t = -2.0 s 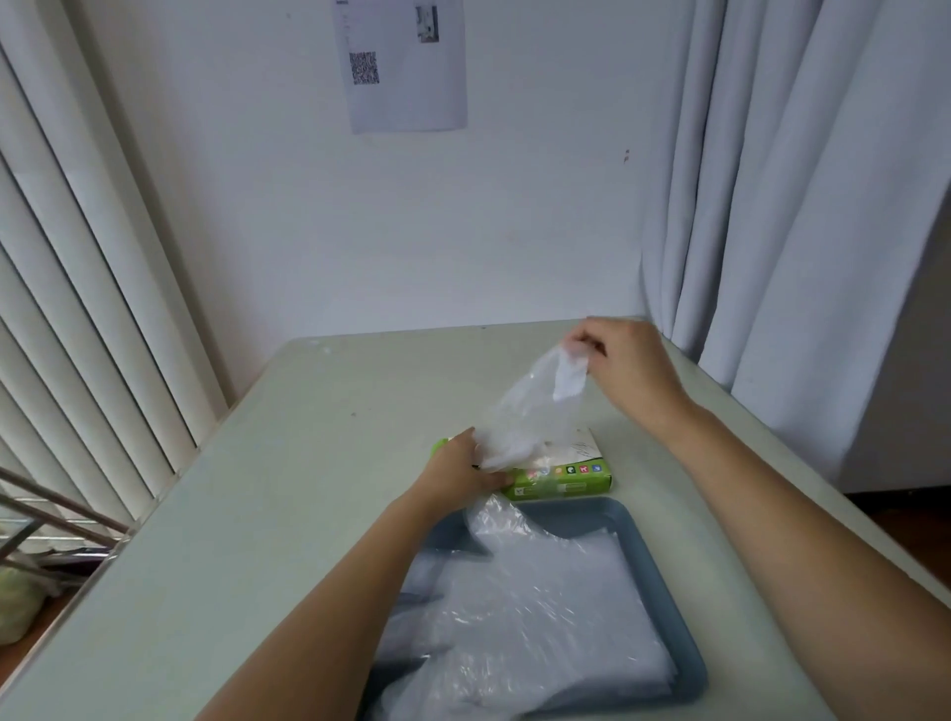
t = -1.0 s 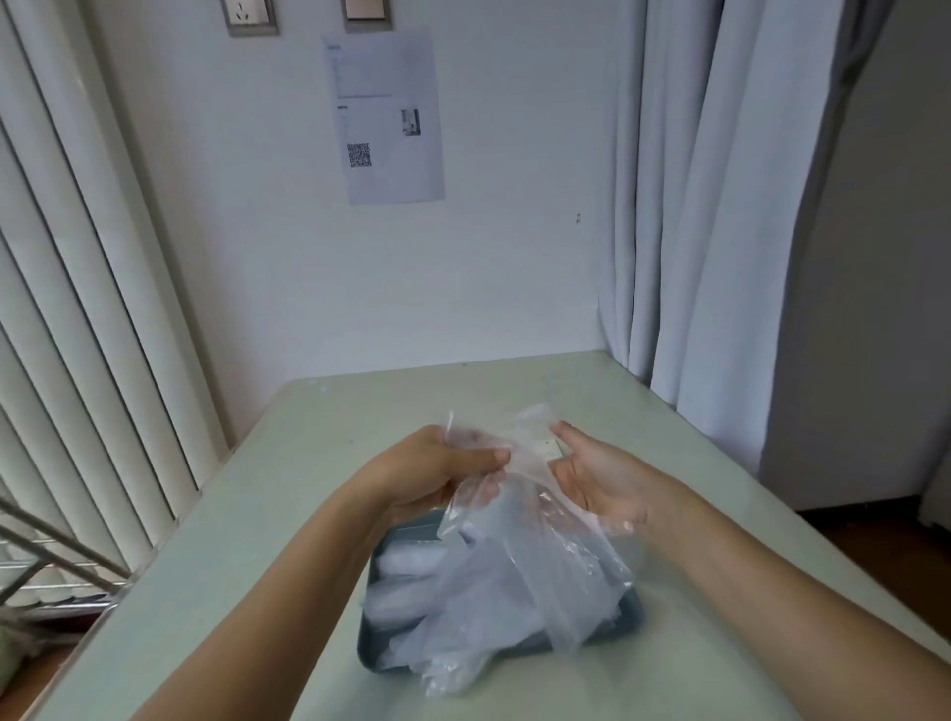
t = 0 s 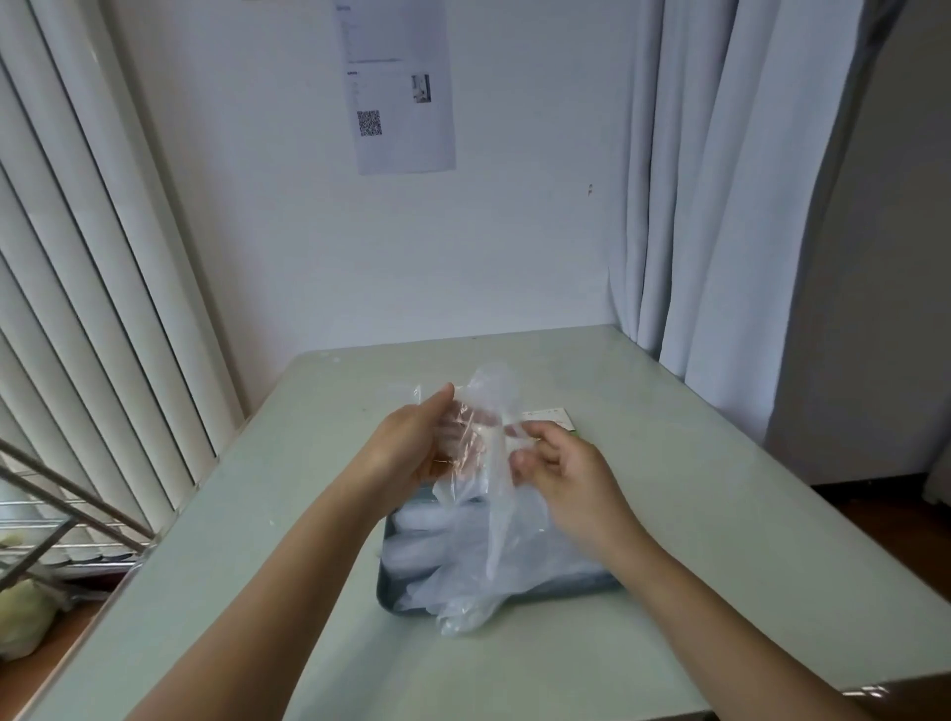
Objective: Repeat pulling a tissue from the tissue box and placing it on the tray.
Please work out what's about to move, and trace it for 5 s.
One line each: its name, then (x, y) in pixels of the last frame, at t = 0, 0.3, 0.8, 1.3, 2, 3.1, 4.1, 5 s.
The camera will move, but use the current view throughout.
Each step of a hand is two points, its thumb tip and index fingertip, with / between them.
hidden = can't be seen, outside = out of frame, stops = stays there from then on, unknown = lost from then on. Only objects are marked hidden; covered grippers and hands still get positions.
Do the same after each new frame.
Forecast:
clear plastic glove: (490, 461) (510, 466) (486, 438) (484, 422) (502, 513) (519, 532) (505, 540) (507, 537)
left hand: (450, 387)/(491, 424) (427, 382)/(465, 429) (427, 352)/(484, 365) (420, 378)/(460, 383) (413, 503)/(434, 466) (503, 566)/(515, 526) (514, 594)/(496, 530) (465, 460)/(459, 441)
right hand: (513, 454)/(504, 438) (557, 436)/(563, 452) (573, 472)/(523, 503) (521, 417)/(517, 418) (561, 466)/(545, 414) (513, 475)/(518, 477) (507, 580)/(500, 508) (523, 424)/(531, 410)

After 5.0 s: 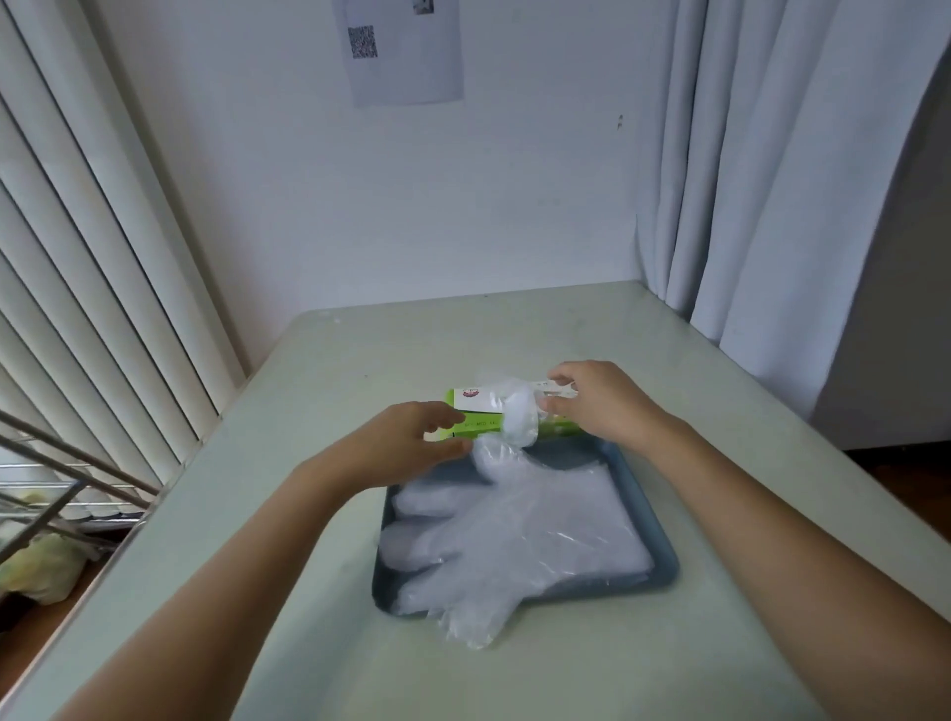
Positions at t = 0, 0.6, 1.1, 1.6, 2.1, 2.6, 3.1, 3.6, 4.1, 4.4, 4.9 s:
clear plastic glove: (516, 410) (513, 402) (510, 394) (515, 386) (516, 387) (517, 388) (563, 354) (583, 482) (545, 526) (520, 495) (521, 511)
left hand: (472, 443)/(466, 419) (497, 416)/(488, 393) (501, 375)/(508, 381) (525, 394)/(506, 389) (509, 411)/(515, 400) (518, 416)/(515, 403) (489, 369)/(498, 363) (573, 416)/(557, 377) (524, 448)/(519, 461) (469, 415)/(468, 431) (454, 474)/(438, 462)
right hand: (539, 400)/(548, 383) (508, 379)/(505, 380) (503, 382)/(519, 380) (512, 348)/(520, 358) (514, 396)/(523, 395) (529, 368)/(515, 368) (570, 303)/(559, 307) (576, 421)/(536, 421) (525, 433)/(513, 513) (624, 390)/(547, 437) (574, 464)/(570, 470)

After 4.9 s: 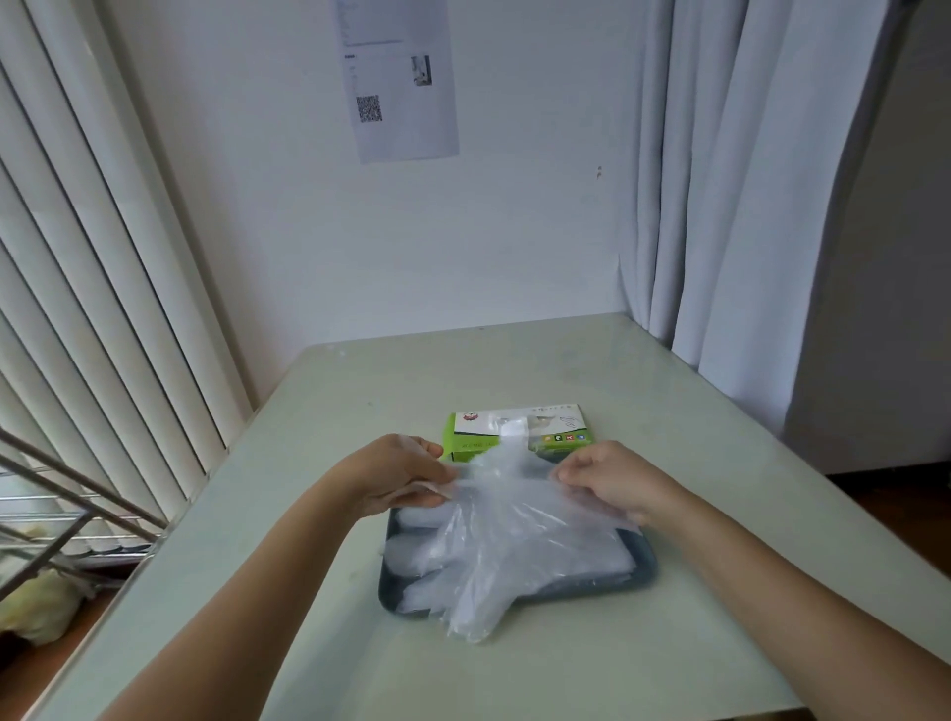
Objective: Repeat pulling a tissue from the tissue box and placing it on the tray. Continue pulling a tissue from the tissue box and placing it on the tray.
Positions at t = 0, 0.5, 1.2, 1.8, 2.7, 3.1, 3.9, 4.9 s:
clear plastic glove: (513, 517) (516, 543) (520, 540) (514, 542) (510, 555) stops
clear plastic glove: (513, 430) (513, 430) (513, 430) (513, 430) (513, 430) (513, 430) (505, 416) (507, 407)
left hand: (452, 486)/(438, 473) (433, 458)/(436, 439) (551, 545)/(533, 489) (494, 595)/(478, 487) (511, 589)/(513, 493) (486, 429)/(488, 431) (506, 418)/(490, 416) (486, 427)/(493, 419)
right hand: (561, 476)/(557, 481) (549, 488)/(546, 499) (558, 478)/(544, 455) (531, 571)/(546, 488) (535, 540)/(570, 506) (537, 426)/(501, 403) (505, 428)/(514, 413) (521, 394)/(520, 399)

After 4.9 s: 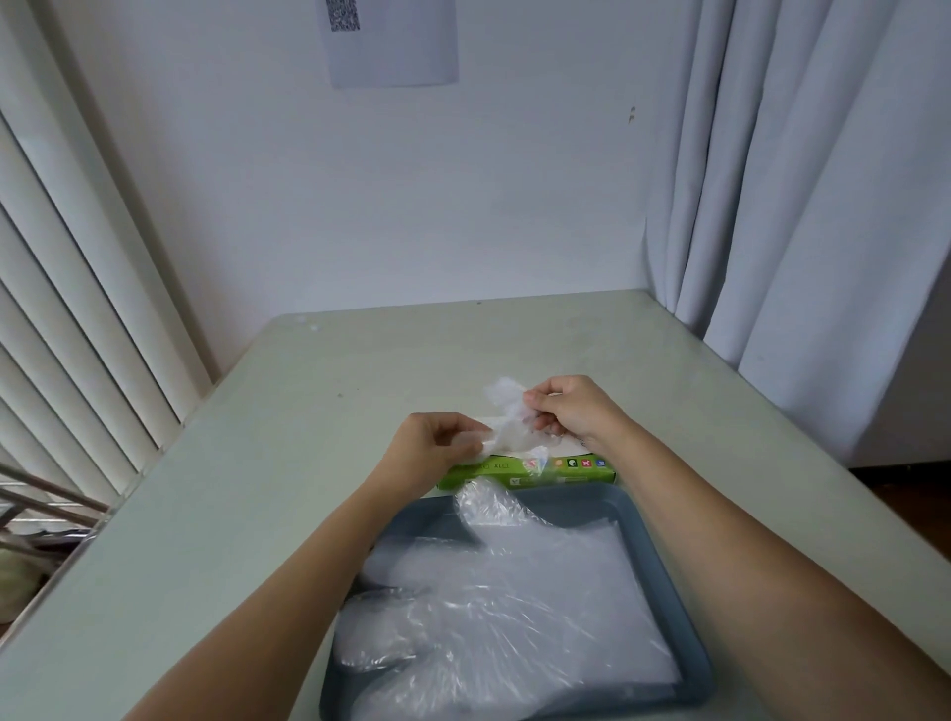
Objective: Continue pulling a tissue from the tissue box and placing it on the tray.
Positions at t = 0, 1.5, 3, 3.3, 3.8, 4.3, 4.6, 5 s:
clear plastic glove: (510, 424) (506, 433) (523, 538) (497, 545) (515, 576) (505, 609) (519, 620) (511, 608)
left hand: (481, 446)/(490, 438) (503, 467)/(501, 430) (530, 507)/(520, 513) (474, 459)/(491, 472) (456, 512)/(460, 535) (429, 599)/(417, 574) (508, 606)/(506, 534) outside/(538, 612)
right hand: (526, 400)/(525, 406) (519, 409)/(538, 427) (506, 423)/(472, 416) (550, 553)/(488, 495) (565, 503)/(567, 500) (578, 531)/(606, 561) (570, 541)/(592, 572) (561, 533)/(602, 560)

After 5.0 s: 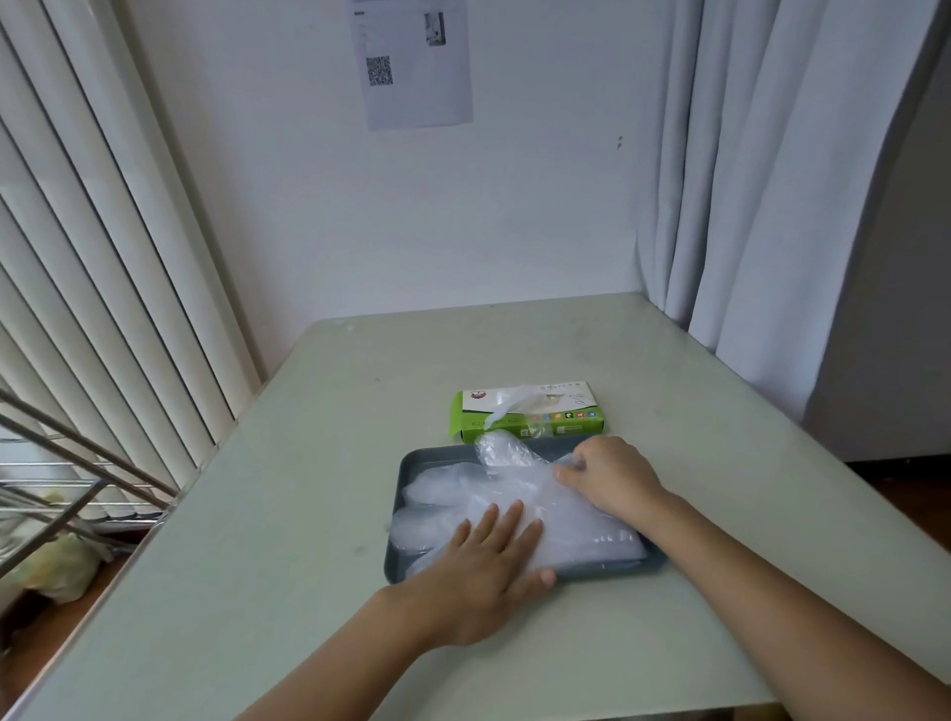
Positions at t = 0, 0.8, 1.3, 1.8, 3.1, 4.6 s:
clear plastic glove: (520, 513) (509, 513) (501, 524) (494, 523) (514, 518) (518, 522)
left hand: (547, 573)/(540, 514) (558, 594)/(539, 515) (495, 542)/(476, 489) (469, 536)/(428, 491) (510, 525)/(478, 478) (503, 538)/(477, 476)
right hand: (559, 465)/(589, 480) (542, 494)/(509, 465) (509, 495)/(498, 454) (515, 548)/(487, 507) (544, 539)/(528, 470) (557, 562)/(537, 468)

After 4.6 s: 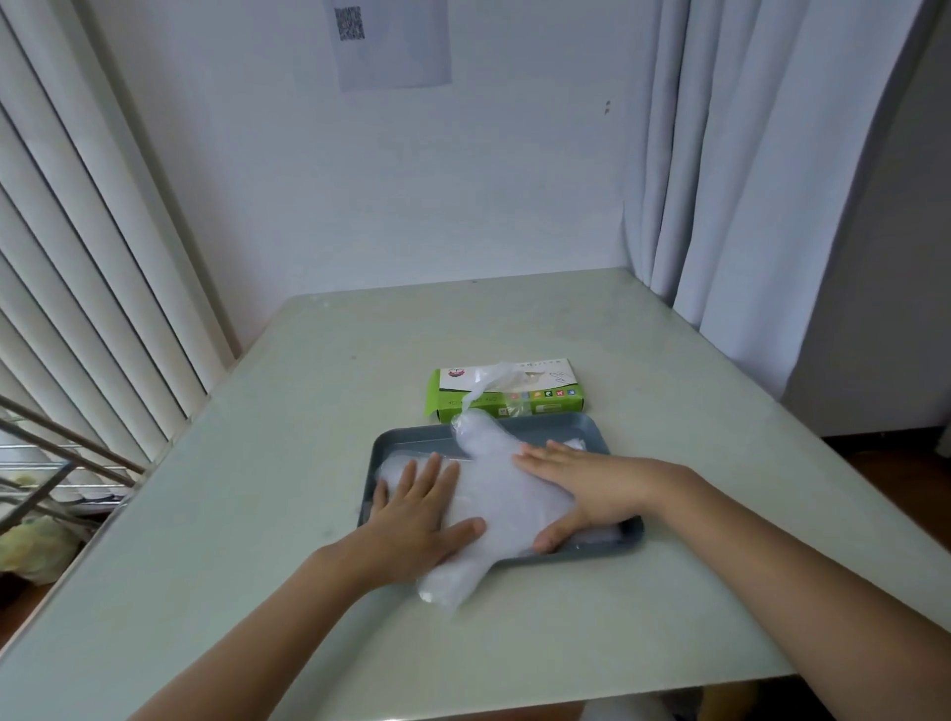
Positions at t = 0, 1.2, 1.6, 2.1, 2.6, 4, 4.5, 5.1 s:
clear plastic glove: (493, 381) (490, 375) (501, 372) (500, 368) (506, 370) (548, 350) (546, 449) (503, 457)
left hand: (477, 520)/(452, 457) (488, 373)/(465, 382) (476, 393)/(471, 389) (500, 374)/(488, 358) (493, 396)/(486, 390) (458, 277)/(470, 300) (531, 415)/(535, 432) (460, 417)/(483, 414)
right hand: (531, 543)/(514, 448) (494, 376)/(505, 370) (519, 345)/(519, 353) (502, 372)/(507, 360) (508, 340)/(523, 360) (549, 284)/(536, 311) (525, 303)/(533, 369) (550, 369)/(526, 388)

